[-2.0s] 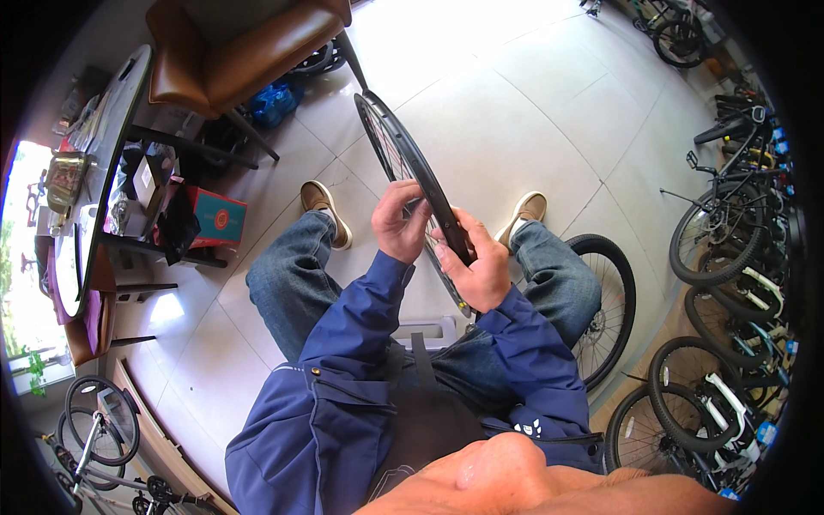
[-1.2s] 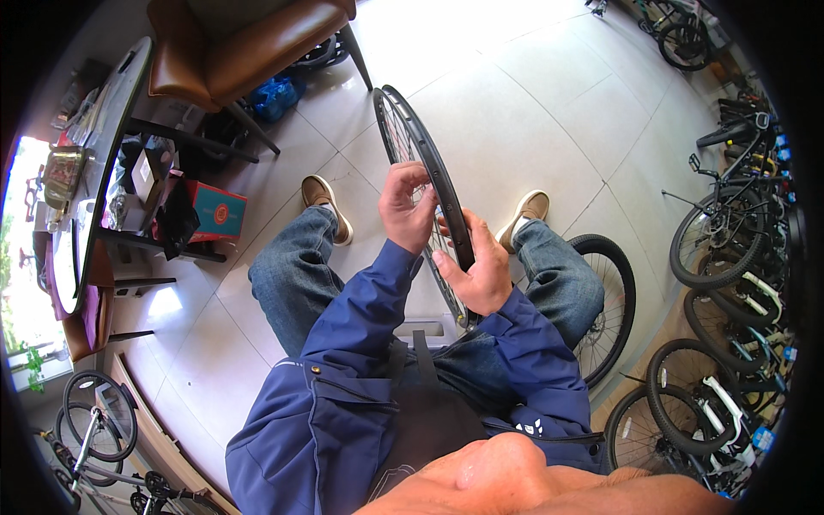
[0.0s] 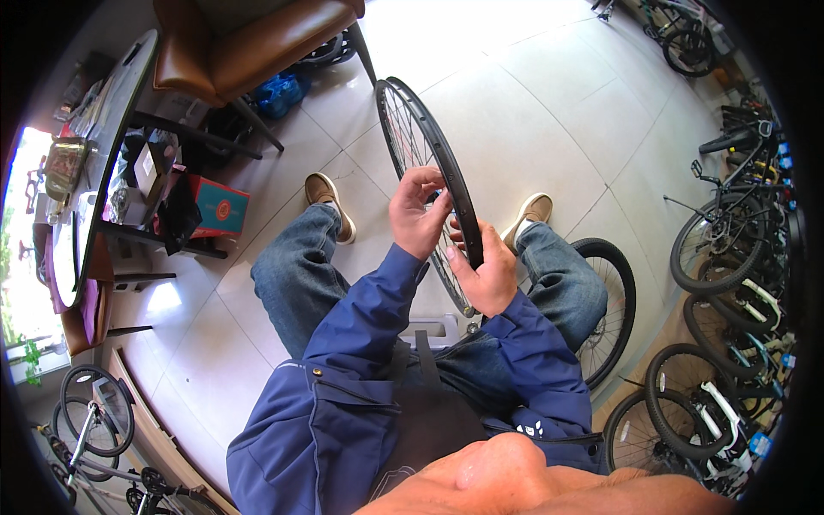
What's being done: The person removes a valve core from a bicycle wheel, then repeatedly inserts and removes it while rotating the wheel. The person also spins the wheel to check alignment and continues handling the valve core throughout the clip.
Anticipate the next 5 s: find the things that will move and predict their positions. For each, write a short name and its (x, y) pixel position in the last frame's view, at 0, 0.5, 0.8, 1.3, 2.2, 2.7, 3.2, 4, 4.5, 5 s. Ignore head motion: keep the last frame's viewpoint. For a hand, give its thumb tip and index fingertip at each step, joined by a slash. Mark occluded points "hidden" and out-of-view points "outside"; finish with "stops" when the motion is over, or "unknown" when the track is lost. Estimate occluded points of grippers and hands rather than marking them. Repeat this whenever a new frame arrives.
black spoked bicycle wheel without tire: (429, 193) (431, 193) (428, 193) (427, 193) (429, 193) (428, 192) (428, 192) (428, 193) (424, 194) (442, 203)
left hand: (449, 193)/(440, 181) (450, 187)/(446, 179) (449, 187)/(449, 178) (446, 187)/(446, 177) (447, 188)/(442, 173) (449, 187)/(450, 178) (448, 187)/(448, 177) (439, 182)/(441, 171) (417, 160)/(422, 151) (445, 173)/(440, 159)
right hand: (450, 250)/(464, 217) (450, 251)/(461, 219) (449, 251)/(460, 220) (448, 253)/(459, 219) (448, 252)/(459, 218) (448, 252)/(459, 220) (448, 253)/(459, 219) (445, 255)/(459, 217) (453, 267)/(459, 243) (459, 252)/(469, 231)

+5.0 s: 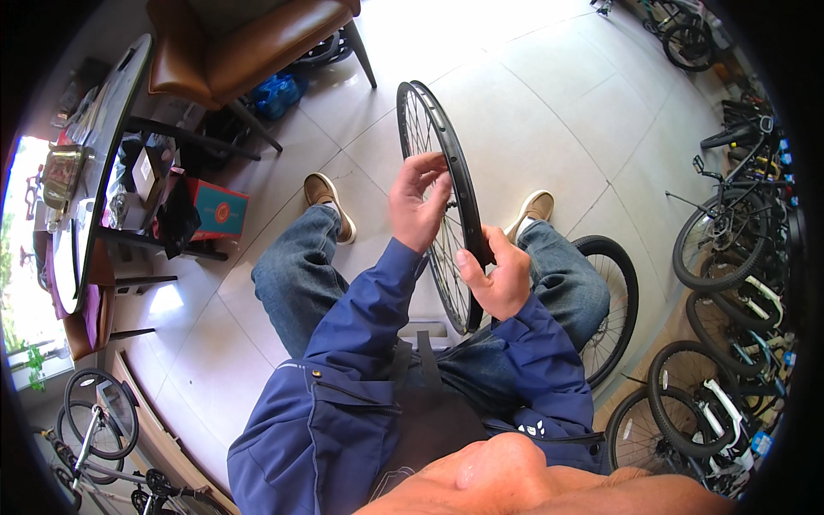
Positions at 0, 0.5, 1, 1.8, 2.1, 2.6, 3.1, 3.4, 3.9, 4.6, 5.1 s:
left hand: (445, 174)/(439, 159) (434, 173)/(439, 167) (449, 201)/(442, 188) (424, 173)/(425, 165) (430, 168)/(427, 162) (430, 172)/(429, 164) (442, 191)/(436, 184) (436, 177)/(434, 169) (436, 172)/(440, 164) (454, 207)/(452, 198) (452, 205)/(454, 195)
right hand: (459, 254)/(469, 232) (455, 256)/(464, 232) (458, 252)/(469, 228) (451, 267)/(464, 217) (452, 263)/(466, 218) (452, 258)/(467, 215) (454, 258)/(473, 211) stops

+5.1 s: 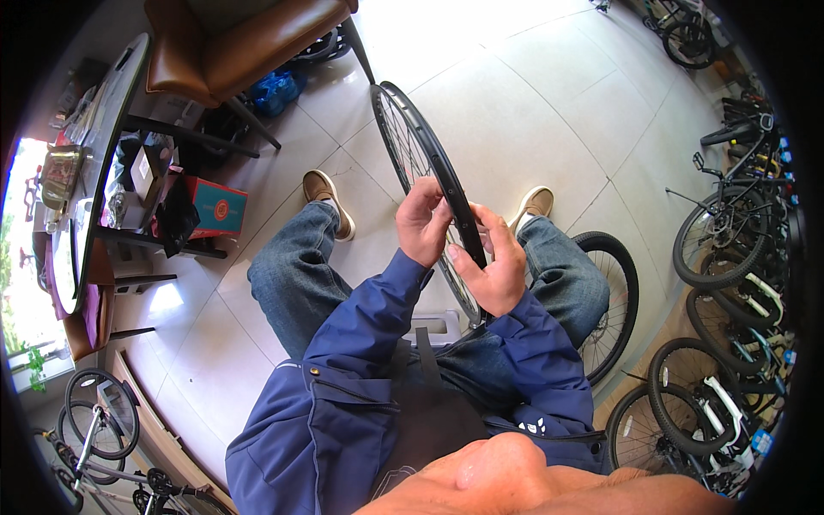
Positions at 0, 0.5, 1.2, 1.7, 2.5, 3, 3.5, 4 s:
left hand: (450, 200)/(452, 190) (454, 199)/(456, 188) (452, 196)/(456, 185) (453, 196)/(451, 181) (449, 190)/(451, 178) (448, 189)/(447, 176) (445, 183)/(448, 169) (441, 184)/(441, 177)
right hand: (454, 250)/(472, 204) (455, 247)/(474, 203) (456, 246)/(474, 203) (458, 245)/(476, 204) (453, 248)/(472, 203) (454, 246)/(471, 202) (451, 245)/(460, 223) (448, 246)/(459, 227)

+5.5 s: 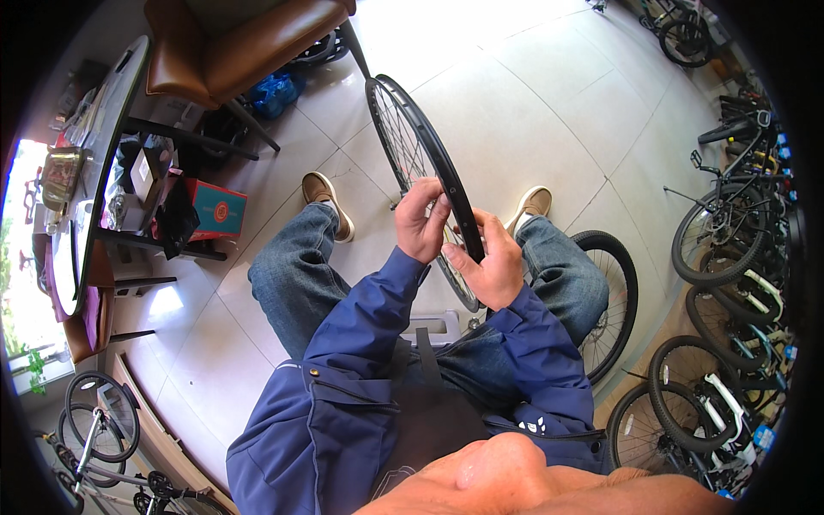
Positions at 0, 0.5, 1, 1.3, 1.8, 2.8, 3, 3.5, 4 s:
left hand: (448, 196)/(450, 191) (428, 188)/(411, 169) (443, 190)/(436, 178) (444, 186)/(439, 179) (440, 186)/(437, 177) (443, 184)/(441, 175) stops
right hand: (446, 246)/(468, 209) (443, 255)/(460, 230) stops

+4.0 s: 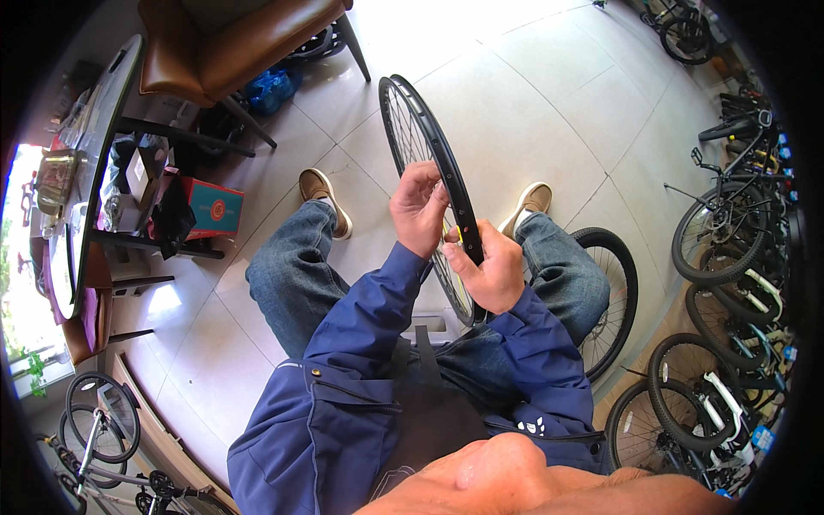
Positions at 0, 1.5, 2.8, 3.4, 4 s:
black spoked bicycle wheel without tire: (431, 196) (435, 196) (466, 179) (474, 180) (474, 188)
left hand: (444, 182)/(443, 172) (451, 184)/(454, 176) (447, 181)/(445, 174) (436, 192)/(439, 201) (440, 194)/(442, 202)
right hand: (445, 247)/(459, 233) (454, 243)/(463, 232) (555, 195)/(544, 187) (579, 195)/(555, 189) (588, 197)/(560, 186)

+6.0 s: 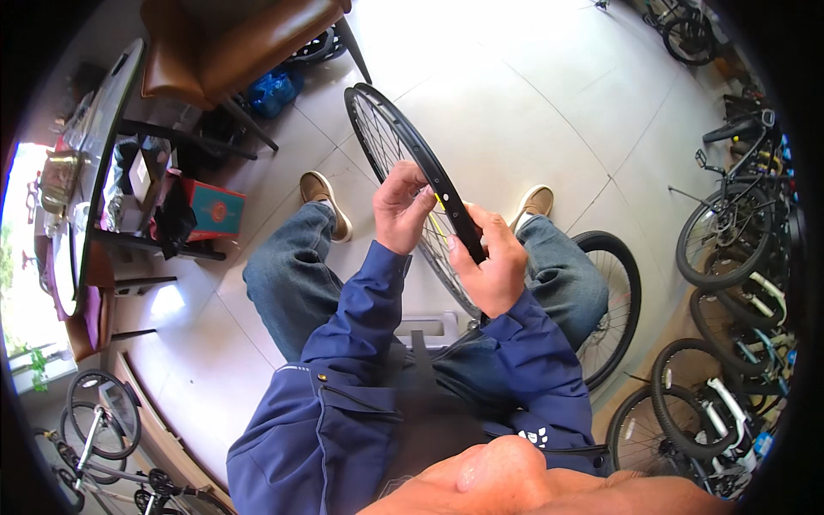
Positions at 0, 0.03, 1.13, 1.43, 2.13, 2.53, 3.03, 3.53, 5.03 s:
black spoked bicycle wheel without tire: (416, 200) (415, 200) (408, 197) (391, 197) (381, 189) (378, 195) (383, 187) (386, 186) (390, 184)
round silver spoke wrench: (472, 324) (472, 324) (472, 324) (475, 310) (484, 245) (491, 162) (363, 187) (364, 185) (356, 183)
left hand: (437, 189)/(434, 182) (436, 189)/(433, 182) (385, 162)/(401, 165) (318, 141)/(344, 150) (304, 141)/(330, 152) (332, 147)/(347, 153) (325, 171)/(340, 176) (319, 170)/(336, 176) (326, 169)/(343, 166)
right hand: (455, 239)/(466, 204) (456, 237)/(467, 203) (586, 241)/(595, 209) (562, 281)/(561, 276) (477, 313)/(483, 304) (479, 182)/(484, 149) (357, 208)/(366, 169) (353, 204)/(364, 167) (350, 205)/(361, 163)

